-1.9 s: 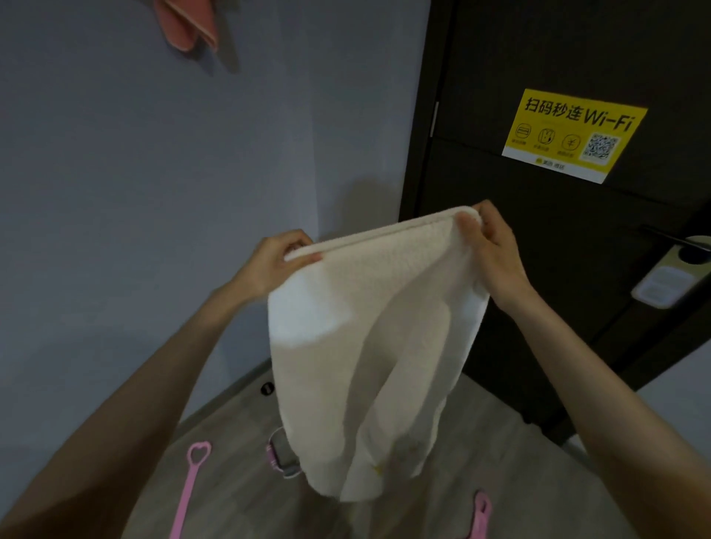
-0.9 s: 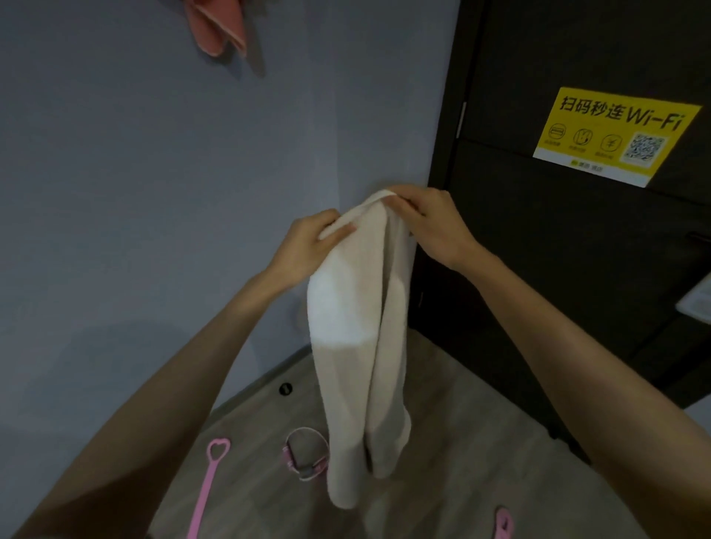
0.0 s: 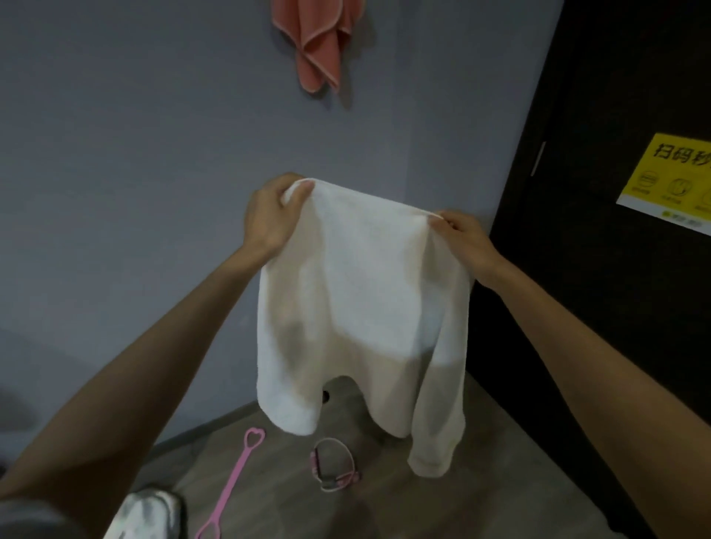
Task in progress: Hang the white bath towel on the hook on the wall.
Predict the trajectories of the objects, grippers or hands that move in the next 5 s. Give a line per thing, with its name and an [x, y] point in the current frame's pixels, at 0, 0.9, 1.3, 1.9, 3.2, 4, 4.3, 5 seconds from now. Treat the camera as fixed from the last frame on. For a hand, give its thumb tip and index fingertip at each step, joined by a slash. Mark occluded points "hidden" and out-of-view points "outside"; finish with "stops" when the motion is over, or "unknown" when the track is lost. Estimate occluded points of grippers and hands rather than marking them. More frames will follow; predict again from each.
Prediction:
white bath towel with gold embroidery: [364, 311] [165, 245] [29, 137] [13, 18] outside outside outside [88, 45]
left hand: [306, 182]/[310, 187] [45, 37]/[61, 61] outside outside outside outside outside outside
right hand: [429, 219]/[427, 235] [190, 48]/[202, 64] outside outside outside outside outside outside

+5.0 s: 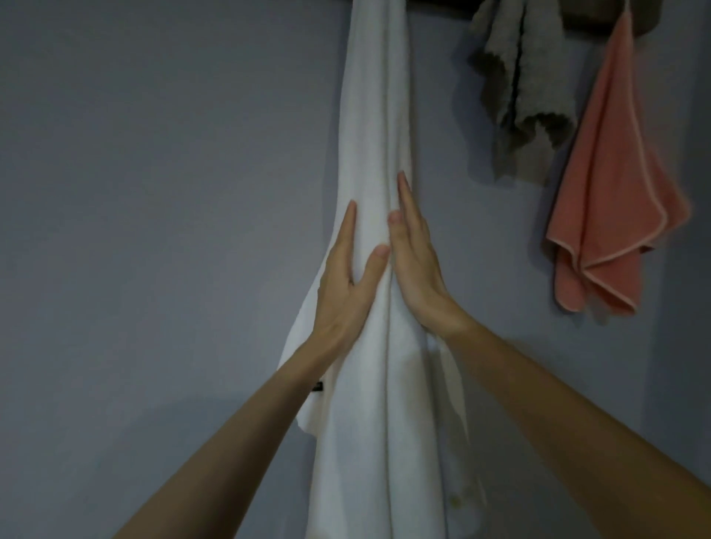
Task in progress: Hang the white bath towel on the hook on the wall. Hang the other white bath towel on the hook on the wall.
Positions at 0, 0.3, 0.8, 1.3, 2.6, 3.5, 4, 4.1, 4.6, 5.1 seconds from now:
white bath towel with gold embroidery: [378, 295] [374, 304] [383, 296] [397, 286] stops
left hand: [382, 242]/[353, 200] [372, 305]/[342, 263] [383, 378]/[345, 322] outside/[365, 476] unknown
right hand: [396, 210]/[402, 173] [385, 276]/[392, 239] [409, 366]/[413, 310] outside/[491, 509] unknown

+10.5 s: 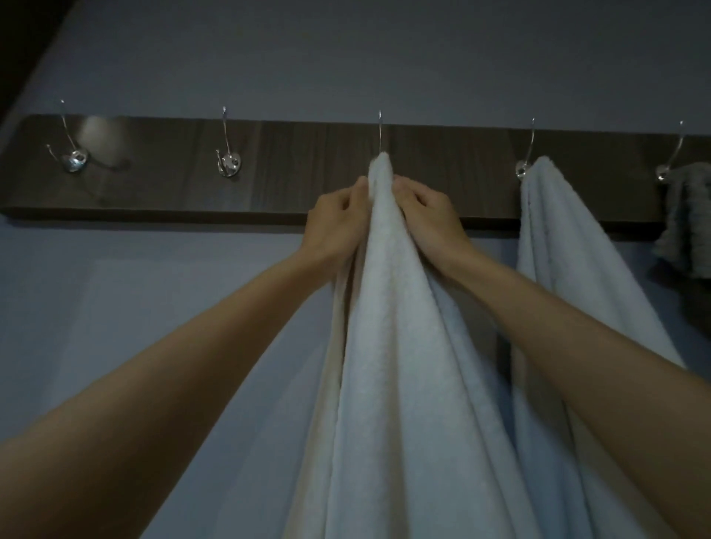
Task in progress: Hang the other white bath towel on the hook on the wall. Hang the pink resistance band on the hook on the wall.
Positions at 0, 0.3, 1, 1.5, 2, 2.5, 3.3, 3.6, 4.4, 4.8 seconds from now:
white bath towel: [400, 372] [403, 409] outside outside outside stops
left hand: [369, 182]/[382, 203] [391, 251]/[363, 213] outside/[327, 468] outside unknown
right hand: [393, 186]/[377, 189] [394, 235]/[398, 196] [413, 509]/[430, 437] outside unknown

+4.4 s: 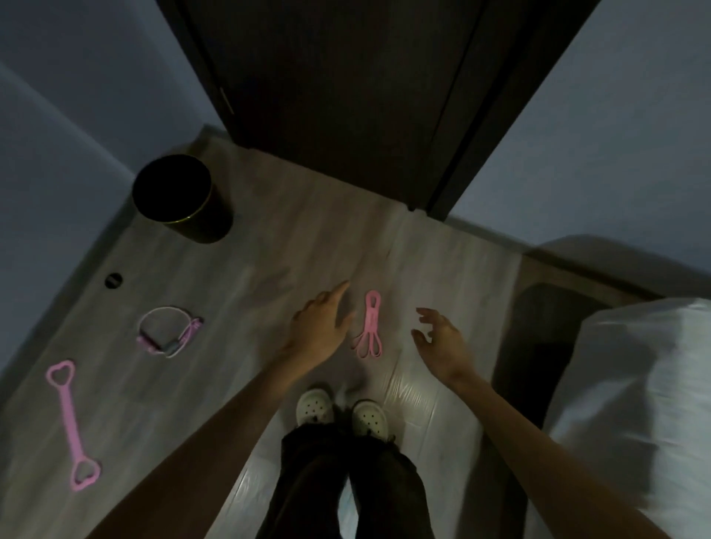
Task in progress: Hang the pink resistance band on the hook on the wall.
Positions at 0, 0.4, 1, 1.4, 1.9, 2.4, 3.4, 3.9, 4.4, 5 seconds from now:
folded pink resistance band: [370, 325] [370, 325] [370, 323] [369, 323] [358, 301] [283, 225] hidden hidden hidden hidden
left hand: [354, 311]/[345, 278] [358, 320]/[361, 299] [371, 318]/[370, 304] [368, 321]/[369, 305] [356, 296]/[353, 278] [275, 215]/[262, 167] unknown
right hand: [415, 331]/[417, 308] [387, 324]/[391, 313] [371, 313]/[372, 310] [371, 317]/[369, 314] [360, 297]/[363, 285] [289, 213]/[309, 196] unknown

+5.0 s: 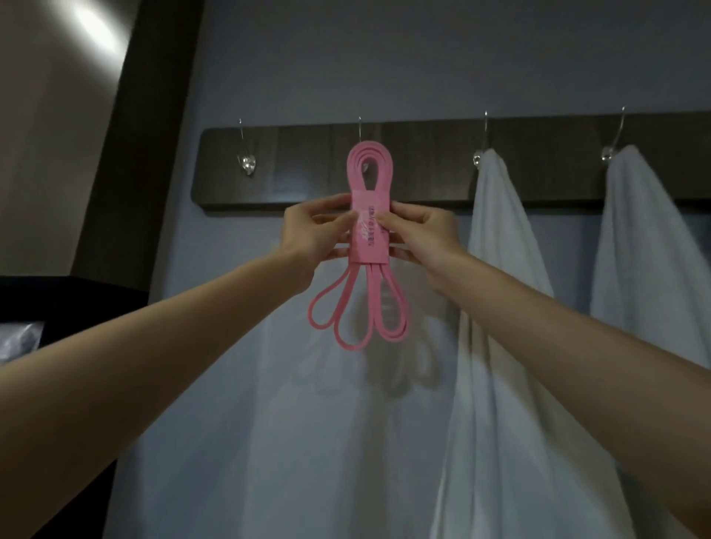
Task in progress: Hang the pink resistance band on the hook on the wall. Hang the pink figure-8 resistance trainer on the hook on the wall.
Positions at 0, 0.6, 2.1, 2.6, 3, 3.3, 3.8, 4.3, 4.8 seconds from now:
folded pink resistance band: [369, 237] [359, 221] [397, 248] [397, 248] hidden hidden hidden hidden hidden
left hand: [358, 214]/[355, 198] [352, 200]/[348, 188] [438, 527]/[418, 458] unknown
right hand: [376, 215]/[378, 204] [366, 199]/[374, 191] outside/[535, 526] unknown

